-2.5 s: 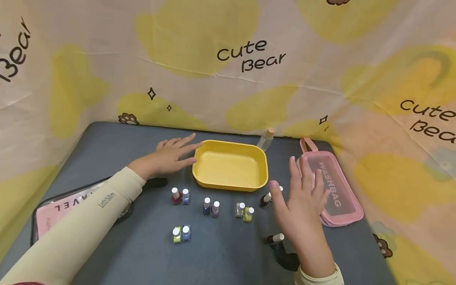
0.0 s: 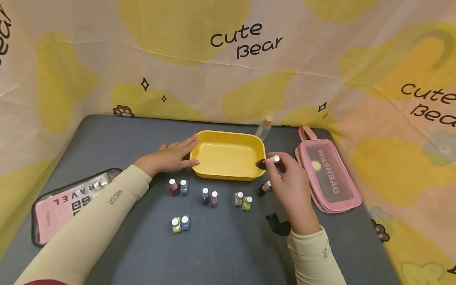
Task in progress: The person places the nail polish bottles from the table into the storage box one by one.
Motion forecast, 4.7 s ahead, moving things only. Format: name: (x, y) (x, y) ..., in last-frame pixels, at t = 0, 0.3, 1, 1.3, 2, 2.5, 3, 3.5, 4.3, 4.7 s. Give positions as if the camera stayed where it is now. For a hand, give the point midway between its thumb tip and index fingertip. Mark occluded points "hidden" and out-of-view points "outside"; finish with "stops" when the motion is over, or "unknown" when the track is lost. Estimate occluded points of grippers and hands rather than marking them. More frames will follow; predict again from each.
dark red nail polish bottle: (266, 162) (255, 159) (248, 166) stops
lilac nail polish bottle: (274, 182) (274, 182) (274, 182) (274, 182) (274, 182) (274, 182) (275, 180) (249, 155) (232, 167) (233, 167)
right hand: (264, 160) (252, 156) (245, 163) (243, 163) (267, 157) (276, 174) (276, 175) (253, 150) (236, 163) (234, 160)

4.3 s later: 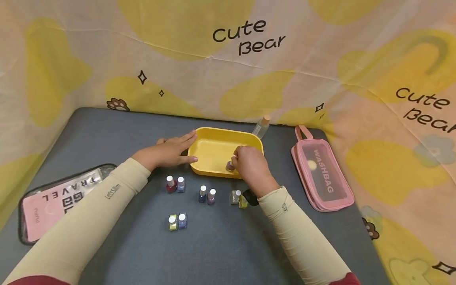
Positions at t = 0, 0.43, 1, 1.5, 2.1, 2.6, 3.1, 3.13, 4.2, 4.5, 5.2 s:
dark brown nail polish bottle: (262, 187) (262, 187) (262, 187) (262, 187) (253, 173) (222, 150) (220, 156) (220, 156) (220, 163) stops
right hand: (235, 161) (232, 158) (265, 162) (262, 180) (250, 168) (218, 149) (215, 154) (214, 154) (218, 155) (232, 153) (243, 199)

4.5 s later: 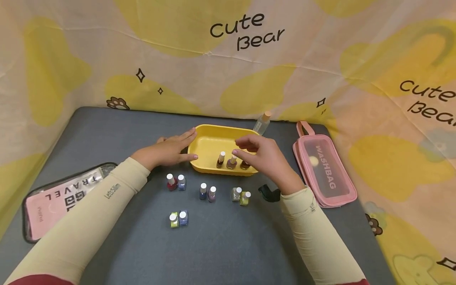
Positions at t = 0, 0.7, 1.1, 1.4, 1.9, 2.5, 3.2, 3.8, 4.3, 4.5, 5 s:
yellow-green nail polish bottle: (245, 199) (245, 199) (245, 198) (258, 183) (254, 145) (248, 151) stops
silver nail polish bottle: (237, 194) (237, 194) (237, 194) (237, 194) (237, 194) (237, 194) (237, 194) (237, 194) (236, 194) (236, 193) (253, 160)
right hand: (231, 150) (244, 196) (244, 196) (259, 178) (254, 140) (246, 147) (256, 141) (240, 182) (234, 192) (234, 193) (251, 159)

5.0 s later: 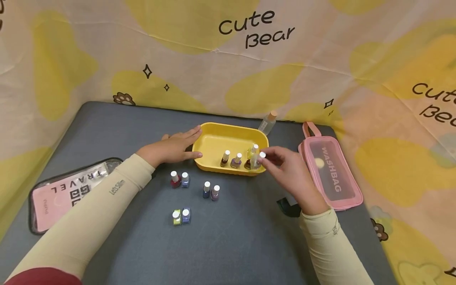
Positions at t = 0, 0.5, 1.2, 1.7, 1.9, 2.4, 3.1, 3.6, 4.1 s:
silver nail polish bottle: (258, 160) (259, 133) (253, 140) stops
mauve pink nail polish bottle: (215, 193) (215, 193) (215, 193) (215, 193) (215, 193) (215, 193) (215, 193) (242, 160) (266, 147)
right hand: (256, 159) (258, 130) (251, 137) (252, 137) (256, 132) (225, 166) (211, 190) (241, 156) (267, 140)

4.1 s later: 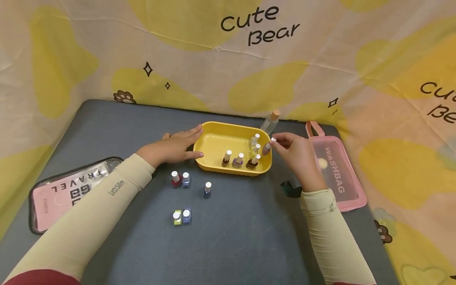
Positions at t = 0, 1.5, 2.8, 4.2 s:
navy nail polish bottle: (207, 190) (207, 190) (269, 151) (261, 163)
right hand: (269, 140) (214, 179) (268, 146) (236, 168)

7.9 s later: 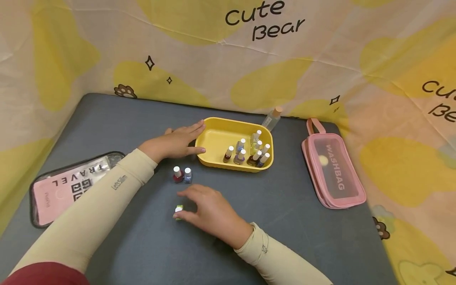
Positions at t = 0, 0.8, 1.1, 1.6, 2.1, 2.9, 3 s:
lime yellow nail polish bottle: (178, 212) (189, 200) (235, 147) (252, 141) (250, 145) stops
right hand: (173, 206) (186, 192) (233, 142) (252, 134) (248, 140) (246, 141) (243, 138)

